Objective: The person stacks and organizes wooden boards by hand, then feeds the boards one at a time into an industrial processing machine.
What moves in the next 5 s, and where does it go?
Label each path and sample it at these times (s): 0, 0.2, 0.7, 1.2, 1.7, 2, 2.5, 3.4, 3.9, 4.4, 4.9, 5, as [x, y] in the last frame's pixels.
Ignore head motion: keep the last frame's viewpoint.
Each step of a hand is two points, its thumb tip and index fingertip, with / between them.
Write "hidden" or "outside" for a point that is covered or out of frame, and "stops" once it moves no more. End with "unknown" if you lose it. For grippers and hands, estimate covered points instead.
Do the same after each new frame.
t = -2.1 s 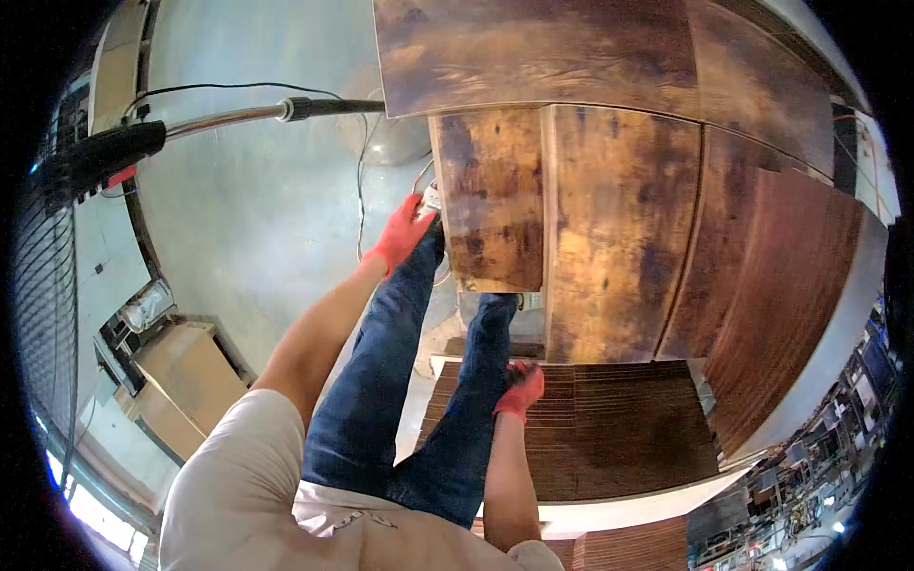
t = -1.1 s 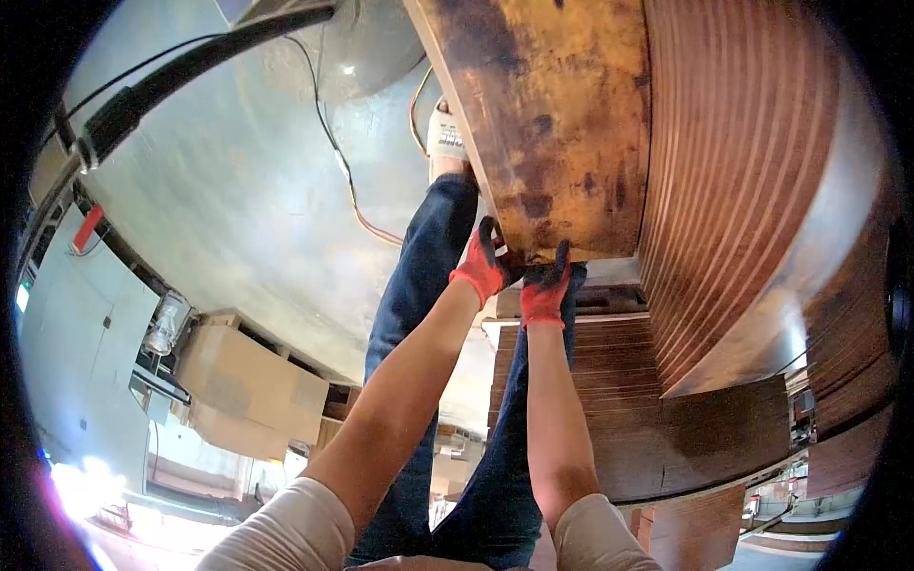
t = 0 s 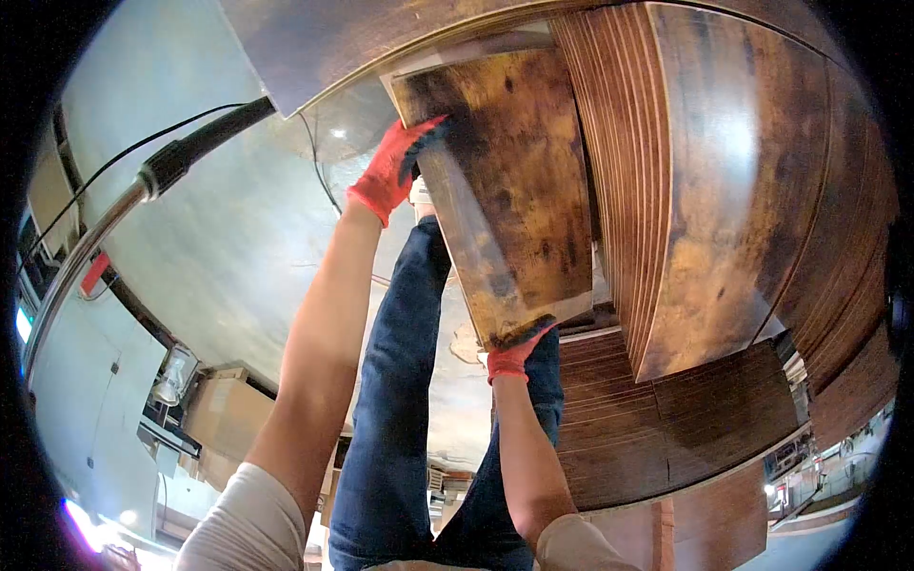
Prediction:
bundle of brown wooden boards: [503, 197] [536, 262] [551, 399] hidden hidden hidden hidden hidden hidden hidden hidden hidden
bundle of brown wooden boards: [735, 186] [735, 186] [735, 186] [735, 186] [735, 186] [735, 186] [735, 186] [735, 186] [735, 186] [671, 164] [680, 174] [691, 182]
left hand: [441, 139]/[434, 110] [417, 189]/[416, 165] [280, 343]/[300, 312] unknown
right hand: [543, 327]/[528, 307] [559, 353]/[534, 335] [547, 428]/[538, 407] [797, 506]/[799, 488] [814, 480]/[828, 447] [811, 446]/[820, 406] [818, 452]/[823, 433] [804, 380]/[801, 345] [695, 335]/[684, 314] [661, 322]/[672, 309] [677, 347]/[650, 320] [686, 352]/[659, 326]

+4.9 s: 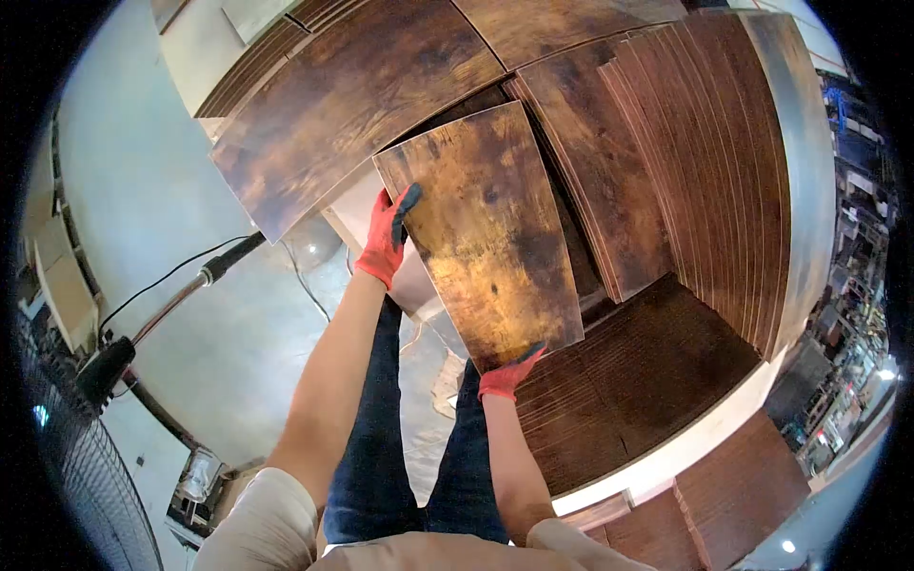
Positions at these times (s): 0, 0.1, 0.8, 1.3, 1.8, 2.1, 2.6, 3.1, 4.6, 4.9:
bundle of brown wooden boards: [483, 231] [486, 233] [497, 266] [487, 347] [800, 386] [868, 264] [842, 211] stops
bundle of brown wooden boards: [564, 228] [564, 228] [564, 228] [564, 228] [564, 228] [564, 228] [564, 228] [484, 217] [474, 276] [473, 273]
left hand: [412, 189]/[410, 181] [412, 197]/[413, 186] [402, 237]/[388, 206] [370, 309]/[365, 279] [863, 406]/[853, 170] unknown
right hand: [548, 352]/[536, 342] [554, 354]/[543, 344] [604, 332]/[596, 324] [589, 401]/[582, 384] [756, 481]/[769, 451] [830, 403]/[832, 377] [756, 376]/[753, 354] [550, 310]/[556, 300] [568, 336]/[560, 329] [572, 332]/[558, 328]

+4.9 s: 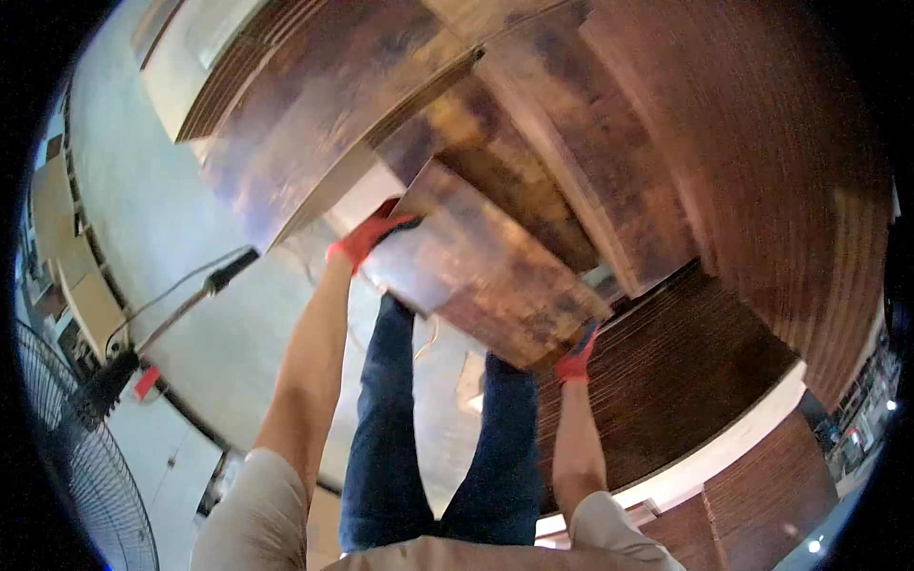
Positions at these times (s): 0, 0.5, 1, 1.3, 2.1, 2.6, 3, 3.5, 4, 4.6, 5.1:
bundle of brown wooden boards: [478, 264] [491, 391] hidden hidden hidden hidden hidden hidden hidden hidden hidden
bundle of brown wooden boards: [493, 164] [493, 164] [493, 164] [493, 164] [493, 164] [493, 164] [497, 195] [476, 216] [474, 250] [486, 298] [806, 460]
left hand: [409, 220]/[408, 206] [334, 369]/[323, 321] unknown
right hand: [596, 322]/[582, 318] [624, 428]/[627, 399] unknown

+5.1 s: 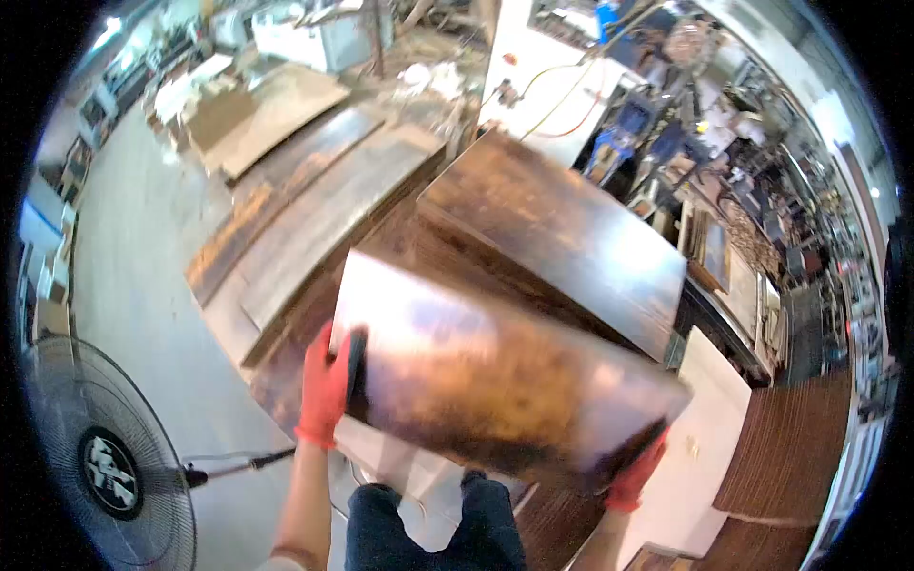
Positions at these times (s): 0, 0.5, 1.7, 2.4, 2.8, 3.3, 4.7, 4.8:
bundle of brown wooden boards: [500, 378] [585, 222] [585, 227] [590, 229] [579, 227] [597, 233] [581, 222] [581, 222]
left hand: [348, 342]/[345, 329] [478, 138]/[447, 145] [467, 145]/[431, 159] [457, 143]/[432, 154] [464, 143]/[432, 153] [466, 144]/[435, 154] [416, 360]/[393, 348] [410, 386]/[389, 375]
right hand: [650, 445]/[654, 422] [677, 270]/[699, 275] [672, 276]/[690, 287] [678, 275]/[673, 284] [668, 274]/[672, 284] [694, 283]/[693, 298] [628, 467]/[632, 464] [627, 466]/[630, 462]

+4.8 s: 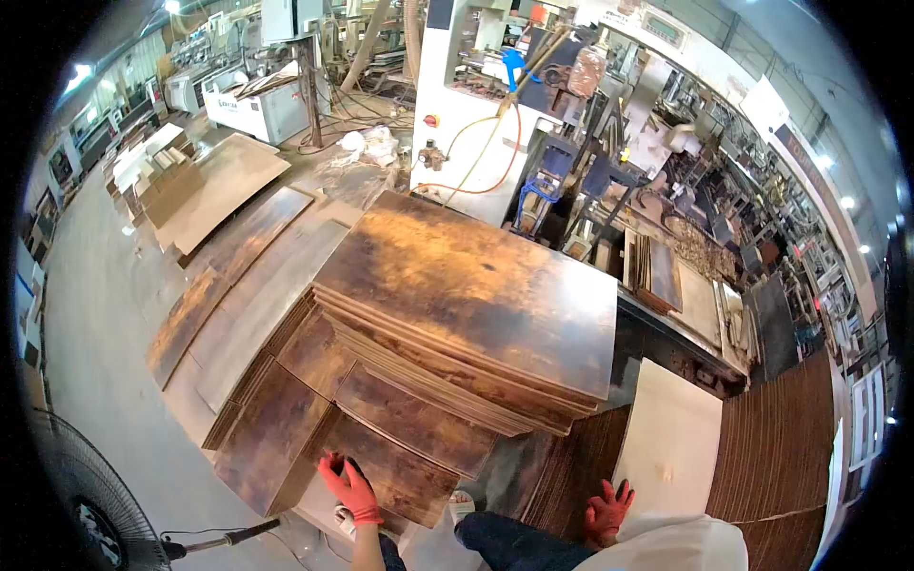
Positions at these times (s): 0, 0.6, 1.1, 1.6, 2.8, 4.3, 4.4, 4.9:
left hand: [347, 462]/[326, 454] [379, 495]/[369, 484] [366, 487]/[360, 478] [363, 520]/[357, 515] outside outside outside [464, 543]/[458, 540]
right hand: [589, 510]/[592, 505] [585, 512]/[590, 503] outside/[593, 565] outside outside/[657, 568] outside/[595, 568] [593, 570]/[577, 563] [478, 500]/[480, 494]

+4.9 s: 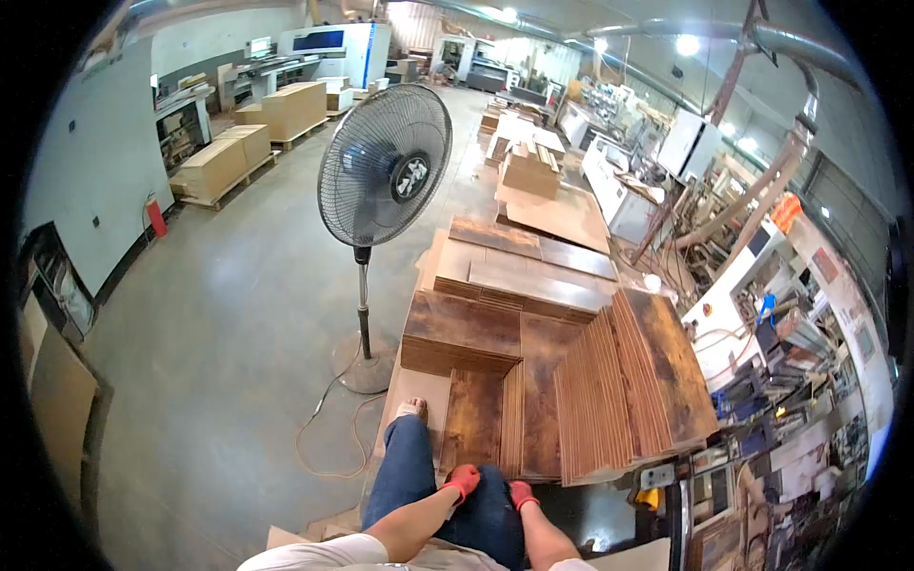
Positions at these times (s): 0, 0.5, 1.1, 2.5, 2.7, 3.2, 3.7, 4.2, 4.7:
left hand: [480, 474]/[476, 473] [482, 470]/[481, 472] [492, 479]/[497, 486] [427, 440]/[430, 445] [422, 444]/[425, 448] [416, 447]/[420, 449] [410, 442]/[407, 444] [403, 437]/[404, 441] [411, 441]/[406, 446]
right hand: [507, 482]/[509, 484] [514, 487]/[512, 477] [529, 505]/[529, 505] [457, 448]/[460, 453] [460, 444]/[465, 448] [467, 453]/[468, 457] [444, 441]/[444, 446] [453, 449]/[450, 454] [451, 446]/[438, 448]

